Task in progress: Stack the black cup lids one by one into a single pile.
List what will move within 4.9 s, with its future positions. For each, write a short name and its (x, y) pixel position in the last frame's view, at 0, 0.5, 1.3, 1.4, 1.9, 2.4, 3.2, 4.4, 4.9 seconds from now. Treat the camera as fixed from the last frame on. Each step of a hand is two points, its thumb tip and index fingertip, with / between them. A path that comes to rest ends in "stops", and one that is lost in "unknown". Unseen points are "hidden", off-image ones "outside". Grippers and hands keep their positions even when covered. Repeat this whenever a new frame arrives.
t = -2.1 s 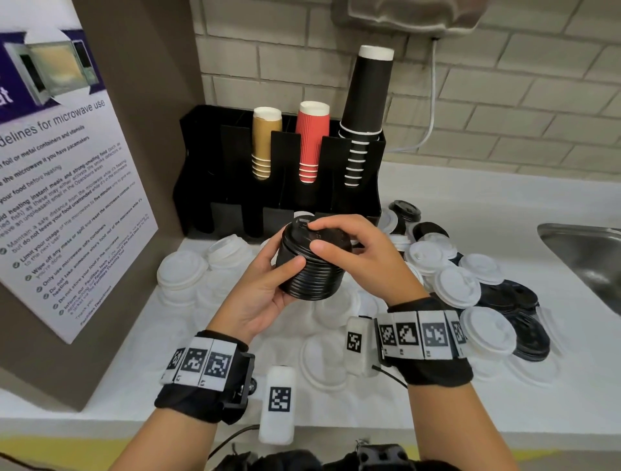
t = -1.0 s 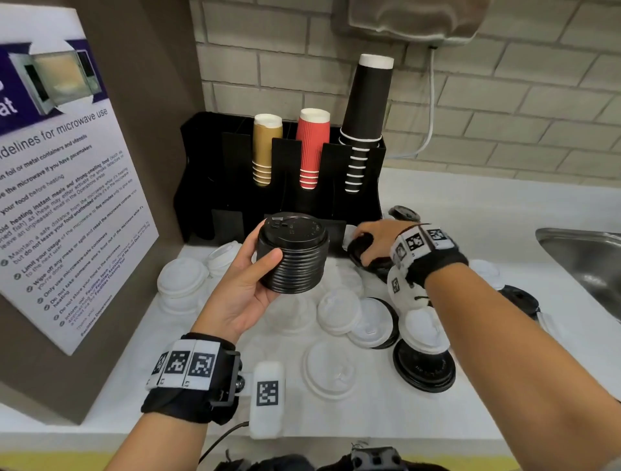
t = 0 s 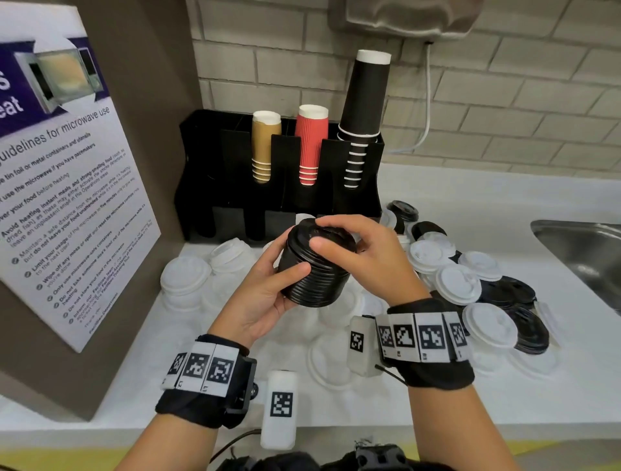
stack of black cup lids: (314, 264) (321, 265) (296, 245) (297, 244) (299, 239) (298, 241) (304, 244) (321, 261) (323, 248)
black cup lid: (388, 320) (388, 320) (388, 320) (388, 320) (388, 320) (369, 307) (366, 226) (320, 224) hidden
white cup lid: (370, 315) (370, 315) (370, 315) (373, 314) (331, 280) (331, 280) (331, 280) hidden hidden
left hand: (306, 268)/(303, 230) (310, 270)/(307, 231) (290, 252)/(283, 217) (291, 249)/(284, 216) (287, 244)/(284, 213) (282, 243)/(283, 214) (293, 254)/(296, 220) (315, 268)/(317, 228) (312, 259)/(315, 225)
right hand: (315, 240)/(315, 218) (319, 252)/(319, 220) (372, 329)/(364, 281) (375, 336)/(363, 287) (353, 295)/(360, 267) (374, 321)/(354, 280) (366, 221)/(364, 215) (323, 254)/(318, 224) (398, 346)/(394, 314)

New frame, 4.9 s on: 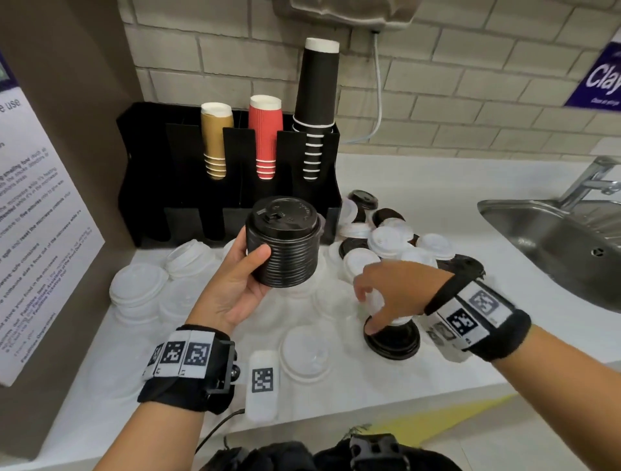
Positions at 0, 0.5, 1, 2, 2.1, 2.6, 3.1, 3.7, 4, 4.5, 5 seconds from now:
stack of black cup lids: (283, 243) (284, 244) (281, 249) (305, 246) (305, 245) (301, 247) (279, 230) (266, 226) (261, 225) (274, 223) (295, 239)
black cup lid: (392, 337) (383, 337) (340, 249) (310, 218) (310, 216) (303, 220) hidden hidden hidden hidden hidden
black cup lid: (353, 248) (353, 248) (353, 248) (353, 248) (353, 248) (353, 248) (353, 248) (353, 248) (357, 252) (349, 222) (327, 205)
white cup lid: (387, 307) (337, 299) hidden hidden hidden hidden hidden hidden hidden hidden hidden
left hand: (271, 255)/(274, 219) (273, 256)/(275, 220) (271, 257)/(270, 222) (303, 247)/(288, 217) (300, 245)/(287, 218) (305, 254)/(291, 219) (277, 242)/(271, 209) (263, 236)/(257, 205) (260, 236)/(254, 205) (272, 233)/(266, 204) (297, 249)/(288, 216)
right hand: (364, 331)/(360, 301) (407, 346)/(354, 311) (335, 262)/(330, 222) (305, 227)/(294, 204) (306, 227)/(295, 203) (297, 233)/(286, 211) (361, 235)/(366, 235) (318, 240)/(327, 224) (374, 273)/(338, 240) (350, 245)/(339, 209) (325, 217)/(329, 181)

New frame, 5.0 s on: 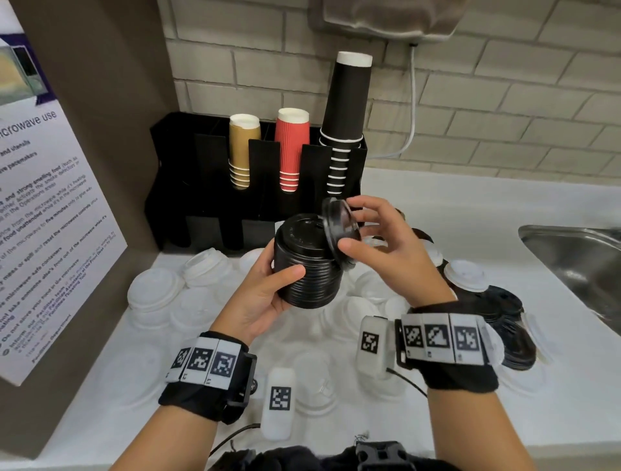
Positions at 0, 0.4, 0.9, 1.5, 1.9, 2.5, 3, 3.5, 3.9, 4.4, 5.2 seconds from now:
stack of black cup lids: (308, 261) (307, 272) (315, 275) (314, 270) (307, 256) (304, 254) (297, 254) (316, 266) (331, 272) (350, 280) (352, 248)
black cup lid: (340, 233) (326, 237) (321, 247) (319, 245) hidden hidden hidden hidden hidden hidden hidden
black cup lid: (430, 330) (430, 330) (430, 330) (430, 330) (430, 330) (424, 321) (409, 298) (359, 228) (343, 241) (363, 249) hidden
left hand: (307, 273)/(303, 235) (304, 279)/(305, 242) (313, 283)/(311, 242) (310, 283)/(309, 240) (299, 274)/(299, 230) (302, 263)/(296, 232) (287, 265)/(287, 233) (312, 278)/(308, 239) (330, 288)/(324, 241) (348, 291)/(343, 243) (341, 258)/(341, 226)
right hand: (341, 242)/(348, 203) (326, 245)/(322, 223) (319, 254)/(309, 236) (317, 263)/(313, 242) (381, 277)/(376, 272) (424, 353)/(429, 309) (411, 329)/(392, 275) (357, 259)/(347, 199) (348, 258)/(330, 220) (361, 264)/(343, 230) (516, 345)/(516, 310)

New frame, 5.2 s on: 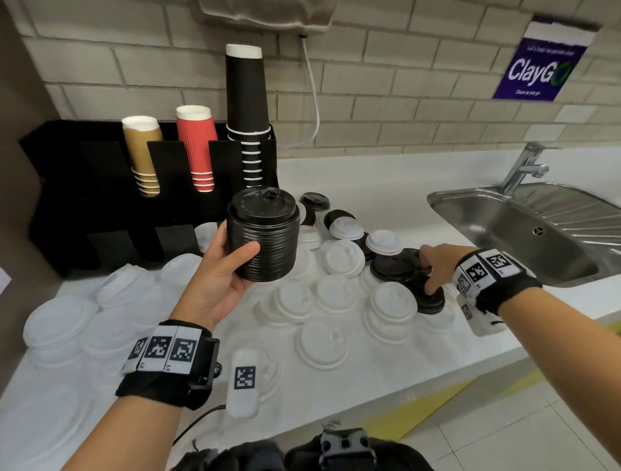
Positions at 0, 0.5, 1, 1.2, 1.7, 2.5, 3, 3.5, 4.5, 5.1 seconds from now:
stack of black cup lids: (264, 234) (262, 242) (264, 243) (260, 243) (268, 248) (271, 251) (267, 242) (277, 243) (279, 252) (276, 248)
black cup lid: (392, 267) (382, 267) (376, 273) (368, 243) (279, 212) (271, 218) hidden hidden hidden hidden
black cup lid: (426, 295) (426, 295) (426, 295) (426, 295) hidden hidden (422, 294) (406, 262) (285, 216) hidden
left hand: (255, 245)/(251, 215) (255, 253)/(251, 220) (256, 255)/(253, 223) (258, 255)/(252, 223) (264, 257)/(258, 222) (267, 264)/(261, 225) (262, 257)/(256, 222) (273, 259)/(265, 223) (275, 273)/(267, 230) (275, 270)/(264, 226)
right hand: (427, 294)/(424, 264) (379, 270)/(389, 243) (361, 280)/(371, 255) (354, 243)/(363, 225) (290, 225)/(267, 186) (279, 235)/(248, 194) (418, 294)/(401, 270) (405, 277)/(389, 249) (287, 233)/(277, 204) (292, 220)/(284, 184)

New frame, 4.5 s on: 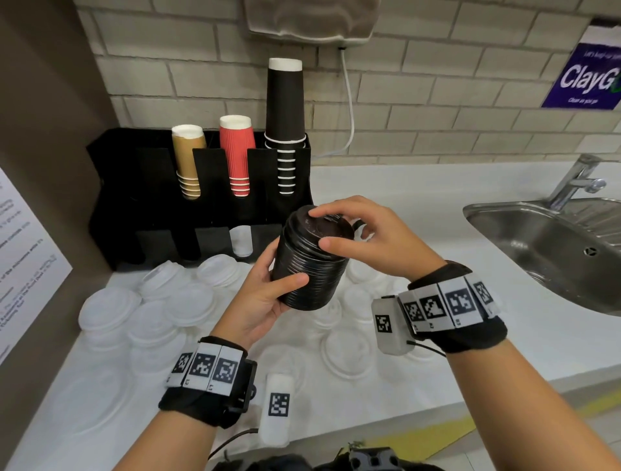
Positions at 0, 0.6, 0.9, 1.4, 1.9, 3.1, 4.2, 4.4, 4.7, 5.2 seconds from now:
stack of black cup lids: (310, 259) (307, 255) (294, 242) (284, 240) (293, 249) (258, 254) (241, 237) (244, 238) (249, 239) (265, 236)
black cup lid: (439, 274) (439, 274) (439, 274) (446, 274) (387, 214) (237, 216) hidden hidden hidden hidden
black cup lid: (391, 258) (391, 258) (391, 258) (391, 258) (391, 258) (391, 258) (373, 252) (371, 249) (372, 249) (332, 198)
left hand: (305, 279)/(299, 237) (306, 276)/(296, 232) (290, 261)/(283, 227) (275, 259)/(272, 224) (294, 270)/(280, 231) (262, 276)/(248, 230) (240, 258)/(225, 222) (241, 261)/(227, 225) (248, 261)/(231, 225) (268, 257)/(246, 222)
right hand: (320, 241)/(311, 212) (325, 228)/(319, 193) (415, 235)/(417, 228) (426, 275)/(430, 262) (380, 207)/(377, 189) (252, 239)/(249, 213) (382, 260)/(368, 236) (384, 267)/(359, 235) (376, 265)/(356, 240) (336, 213)/(327, 178)

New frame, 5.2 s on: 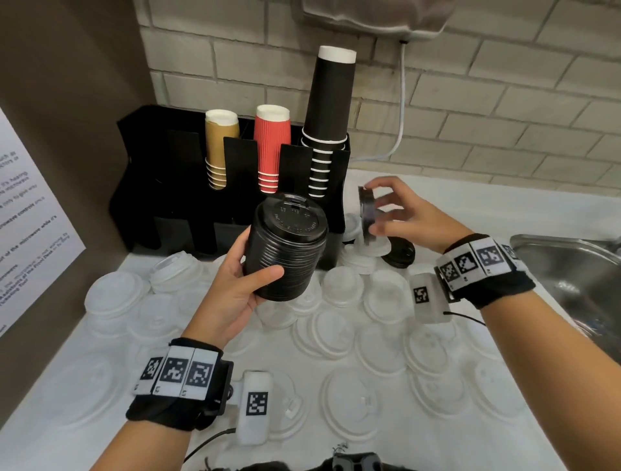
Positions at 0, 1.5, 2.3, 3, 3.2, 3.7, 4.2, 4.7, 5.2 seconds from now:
stack of black cup lids: (285, 247) (280, 228) (254, 224) (283, 244) (294, 247) (298, 240) (260, 212) (251, 214) (255, 220)
black cup lid: (398, 253) (398, 253) (408, 232) (313, 209) (310, 212) hidden hidden hidden hidden
black cup lid: (376, 220) (376, 220) (376, 220) (376, 220) (376, 220) (376, 220) (371, 219) (359, 234) (370, 219)
left hand: (284, 272)/(267, 227) (275, 253)/(265, 212) (251, 248)/(239, 208) (287, 269)/(269, 221) (293, 277)/(282, 224) (291, 268)/(277, 220) (253, 241)/(243, 197) (245, 239)/(233, 198) (248, 246)/(237, 204)
right hand: (369, 232)/(365, 191) (370, 173)/(363, 156) (392, 227)/(403, 215) (326, 229)/(305, 170) (322, 231)/(289, 181) (322, 198)/(300, 150) (369, 221)/(369, 220) (363, 225)/(371, 222) (364, 215)/(375, 218)

